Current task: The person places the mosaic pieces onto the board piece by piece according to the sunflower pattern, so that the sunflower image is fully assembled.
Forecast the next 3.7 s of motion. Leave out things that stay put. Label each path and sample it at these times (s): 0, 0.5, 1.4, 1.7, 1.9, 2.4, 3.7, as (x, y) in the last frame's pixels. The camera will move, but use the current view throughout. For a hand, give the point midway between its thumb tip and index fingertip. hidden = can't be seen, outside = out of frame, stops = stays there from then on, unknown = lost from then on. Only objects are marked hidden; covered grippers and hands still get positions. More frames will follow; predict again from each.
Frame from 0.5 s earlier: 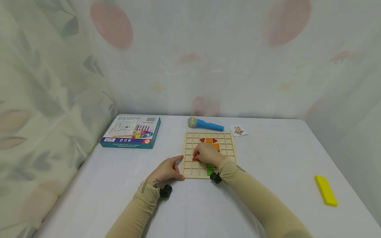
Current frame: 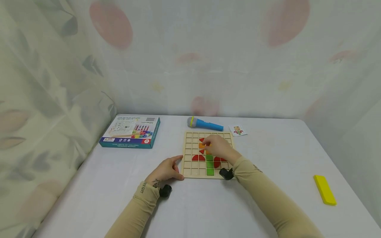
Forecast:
red quarter-circle mosaic piece: hidden (250, 181) (247, 178) (231, 165) (217, 156) (201, 162) hidden
right hand: (199, 148) (239, 165) (242, 180) (224, 166) (210, 158) (196, 162) unknown

